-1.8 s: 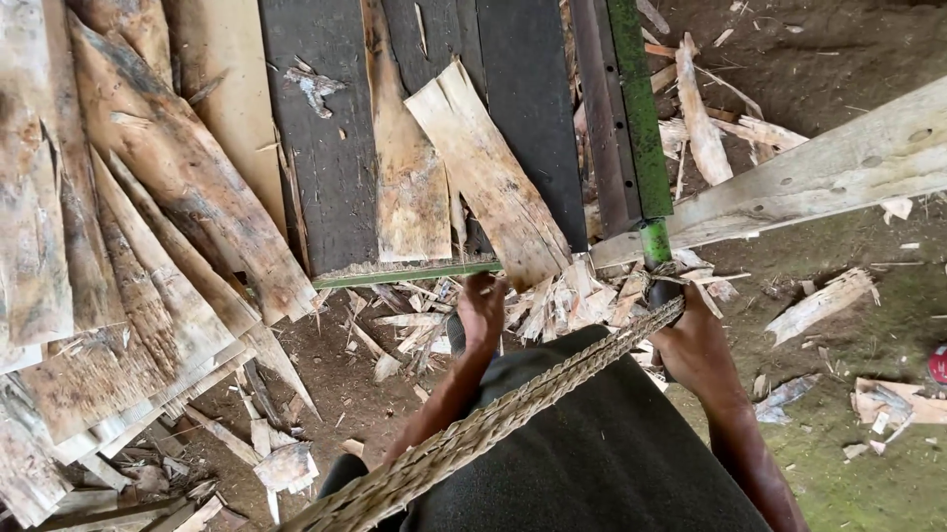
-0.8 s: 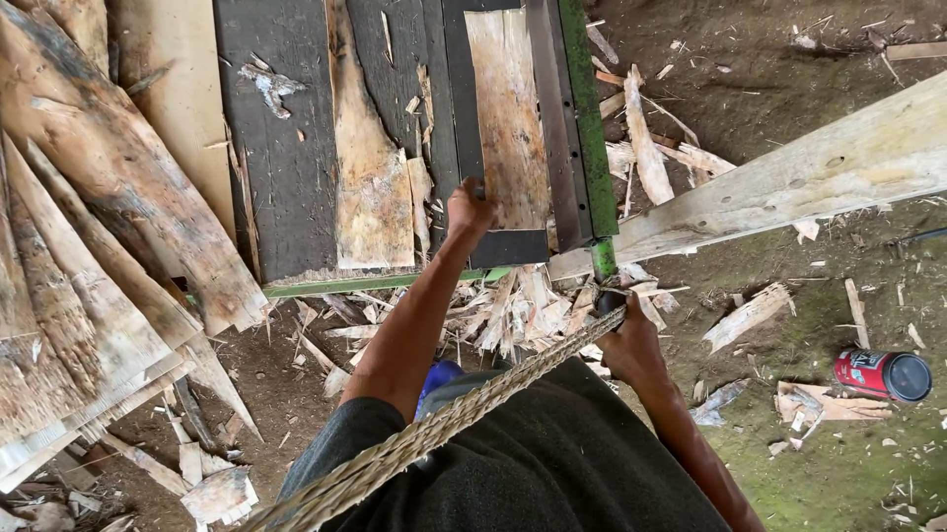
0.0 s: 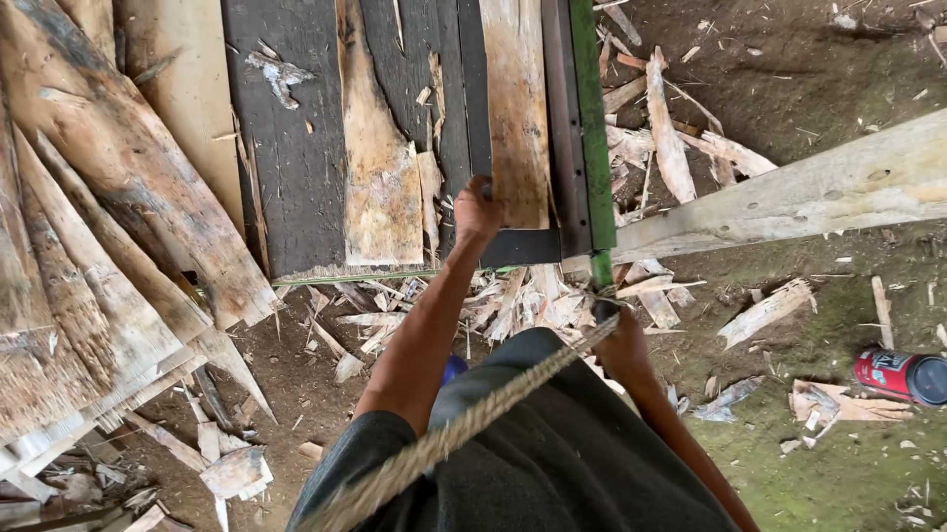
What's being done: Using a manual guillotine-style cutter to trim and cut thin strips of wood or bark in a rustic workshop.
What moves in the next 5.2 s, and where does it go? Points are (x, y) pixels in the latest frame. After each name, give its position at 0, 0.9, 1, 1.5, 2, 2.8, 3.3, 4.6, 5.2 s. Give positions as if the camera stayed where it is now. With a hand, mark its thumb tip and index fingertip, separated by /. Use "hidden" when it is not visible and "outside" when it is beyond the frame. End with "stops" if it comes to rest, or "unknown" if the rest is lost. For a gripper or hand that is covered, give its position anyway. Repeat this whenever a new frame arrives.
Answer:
green cutter blade arm with black handle: (584, 140) (641, 157) (637, 155) (629, 184) stops
short rectangular veneer strip: (516, 111) (487, 124) (487, 122) (501, 142) (510, 232) (512, 244) (516, 257) (495, 247) (512, 229)
left hand: (494, 198)/(494, 183) (523, 185)/(466, 143) (523, 191)/(472, 142) (526, 225)/(489, 159) (513, 277)/(481, 246) (505, 286)/(500, 285) (547, 252)/(533, 216) (501, 307)/(491, 285) (497, 282)/(503, 269)
right hand: (584, 324)/(595, 314) (640, 341)/(636, 315) (653, 343)/(634, 310) (572, 257)/(582, 234) (553, 336)/(550, 321) (570, 315)/(565, 312) (557, 330)/(548, 326) (529, 357)/(528, 349) (563, 340)/(574, 317)

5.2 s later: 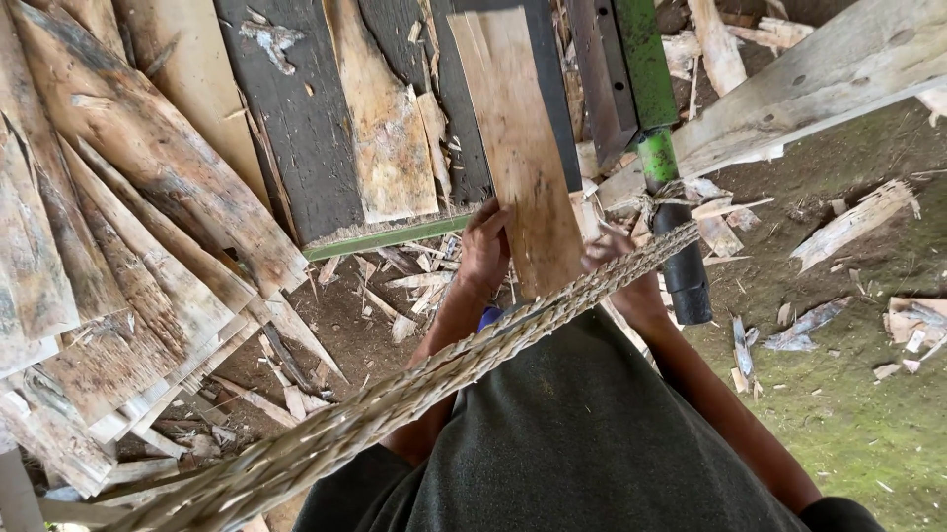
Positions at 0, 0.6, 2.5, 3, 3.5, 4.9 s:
green cutter blade arm with black handle: (636, 81) (625, 51) outside (500, 74) (500, 74) (591, 11)
short rectangular veneer strip: (518, 155) (520, 141) (437, 135) (91, 252) hidden hidden
tapered veneer piece: (388, 133) (388, 133) (388, 133) (388, 133) (388, 133) (419, 130)
left hand: (508, 211)/(515, 200) (529, 206)/(522, 199) (458, 224)/(456, 205) (146, 306)/(131, 289) (216, 234)/(193, 219) (368, 206)/(372, 200)
right hand: (583, 262)/(594, 238) (694, 230)/(653, 210) (619, 241)/(629, 215) unknown

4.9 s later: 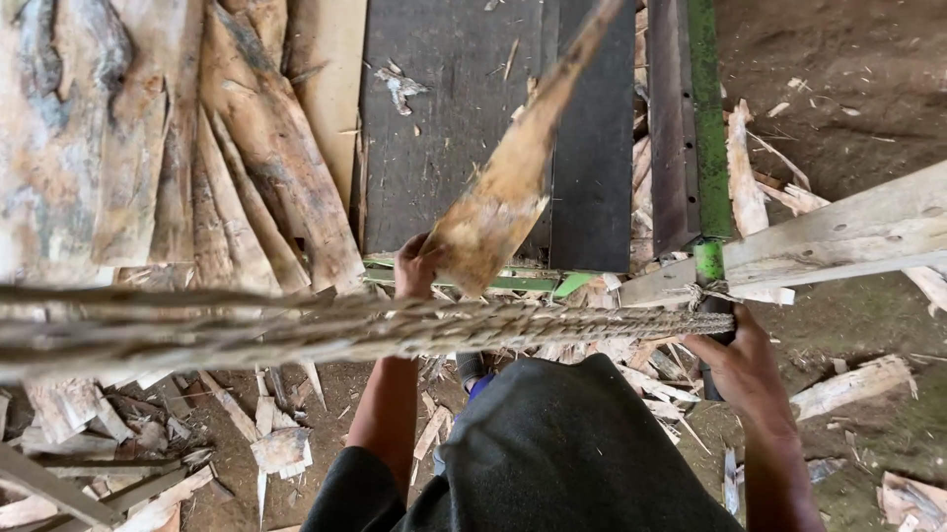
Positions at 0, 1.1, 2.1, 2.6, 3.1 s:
green cutter blade arm with black handle: (695, 140) (725, 138) (682, 152) (699, 156) (688, 155)
tapered veneer piece: (503, 192) (582, 195) (537, 204) (567, 204) (590, 193)
left hand: (439, 243)/(442, 238) (534, 176)/(528, 159) (494, 227)/(499, 226) (562, 238)/(520, 203) (571, 214)/(560, 204)
right hand: (684, 335)/(706, 314) (734, 314)/(730, 305) (688, 347)/(709, 319) (694, 345)/(714, 314) (692, 343)/(714, 304)

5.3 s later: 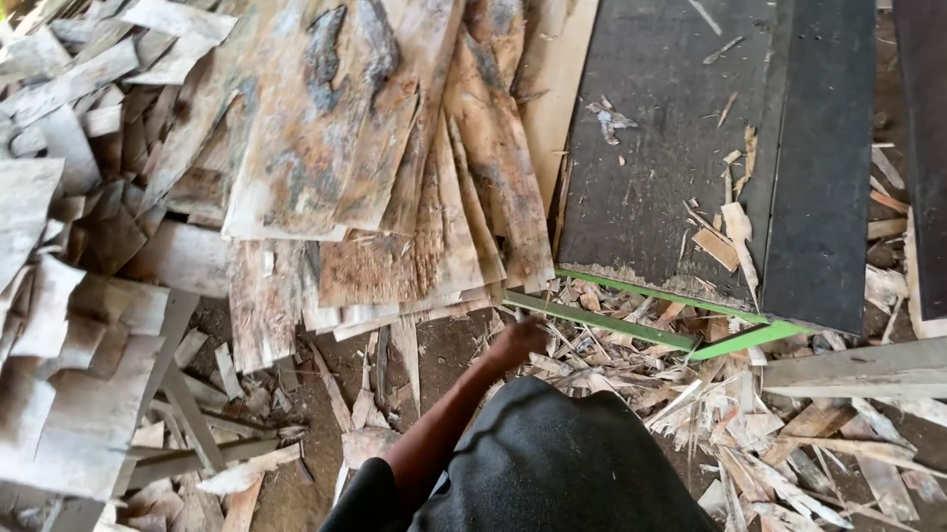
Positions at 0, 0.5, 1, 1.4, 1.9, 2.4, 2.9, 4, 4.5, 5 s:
large veneer sheet with dark knot: (326, 118) (326, 118) (326, 118) (326, 118) (362, 97) (357, 93) (353, 96) (326, 142) (331, 139) (325, 131)
narrow pointed veneer strip: hidden hidden hidden hidden (413, 142) (434, 132) (441, 123) (408, 146) (401, 140) (385, 114)
left hand: (530, 323)/(538, 320) (560, 466)/(550, 461) (452, 387)/(454, 374) (314, 262)/(316, 259) (290, 231)/(291, 234) (291, 227)/(303, 229) (282, 229)/(296, 231) (274, 257)/(276, 257) (288, 265)/(289, 263) (290, 264)/(291, 263)

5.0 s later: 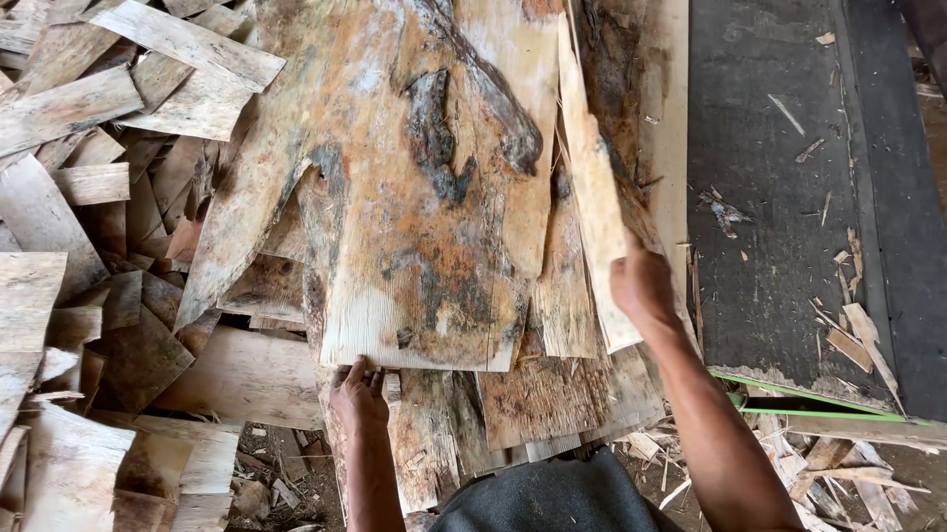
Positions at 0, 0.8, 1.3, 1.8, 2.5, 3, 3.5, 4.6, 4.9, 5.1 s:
large veneer sheet with dark knot: (422, 192) (445, 185) (448, 175) stops
narrow pointed veneer strip: (599, 207) (631, 227) (664, 207) (714, 233) (714, 233) (714, 233) (714, 233) (652, 258) (642, 270) (665, 307)
ragged veneer sheet with bark tail: hidden hidden hidden hidden (644, 115) (715, 175) (733, 181) (724, 173) stops
left hand: (358, 359)/(356, 356) (420, 336)/(367, 329) (524, 278)/(499, 255) (519, 276)/(494, 248) (522, 277)/(499, 250) (519, 274)/(494, 247) (555, 307)/(542, 289) (529, 244)/(531, 215) (537, 234)/(540, 208) (542, 240)/(544, 209)
right hand: (621, 264)/(629, 228) (631, 302)/(658, 277) (641, 281)/(658, 256) (536, 278)/(551, 230) (706, 206)/(701, 190) (744, 346)/(737, 336) (704, 355)/(698, 354) (627, 354)/(623, 347) (634, 371)/(640, 362) (684, 410)/(678, 399)

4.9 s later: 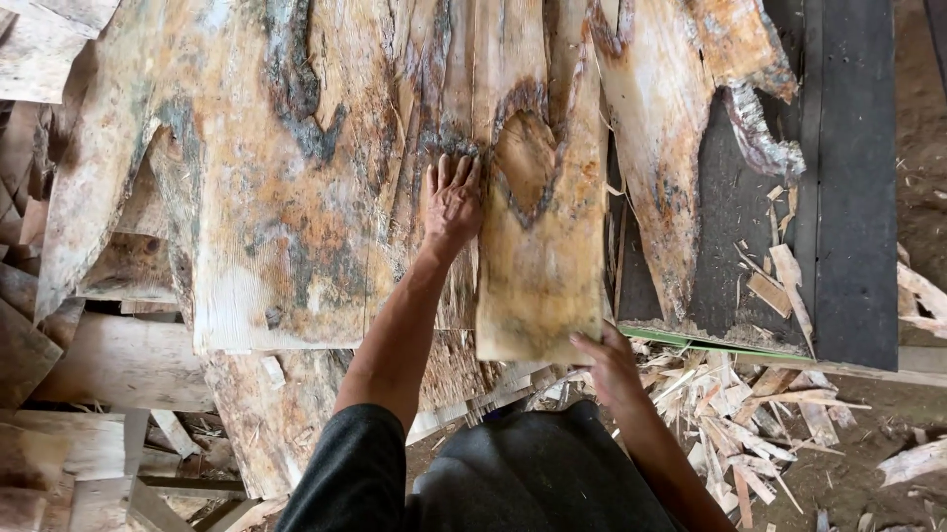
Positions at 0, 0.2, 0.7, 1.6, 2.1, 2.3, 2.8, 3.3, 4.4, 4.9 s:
narrow pointed veneer strip: (550, 244) (580, 284) (623, 286) (599, 251) (604, 184) stops
long veneer strip with dark jagged end: (511, 47) (511, 47) (511, 47) (511, 47) outside outside outside outside (605, 92) (823, 126)
left hand: (473, 187)/(476, 155) (478, 193)/(479, 156) (520, 175)/(499, 144) (477, 133)/(464, 111) (480, 105)/(483, 112) (479, 114)/(477, 101) (493, 116)/(479, 92) (477, 120)/(480, 97) (478, 133)/(476, 100) (635, 305)/(623, 264)
right hand: (576, 336)/(590, 322) (625, 377)/(625, 360) (667, 395)/(668, 381) (620, 328)/(626, 305) (552, 206)/(558, 187) (541, 197)/(557, 178) (497, 105)/(511, 106) (527, 103)/(529, 110) (601, 265)/(613, 256) (728, 323)/(736, 340)

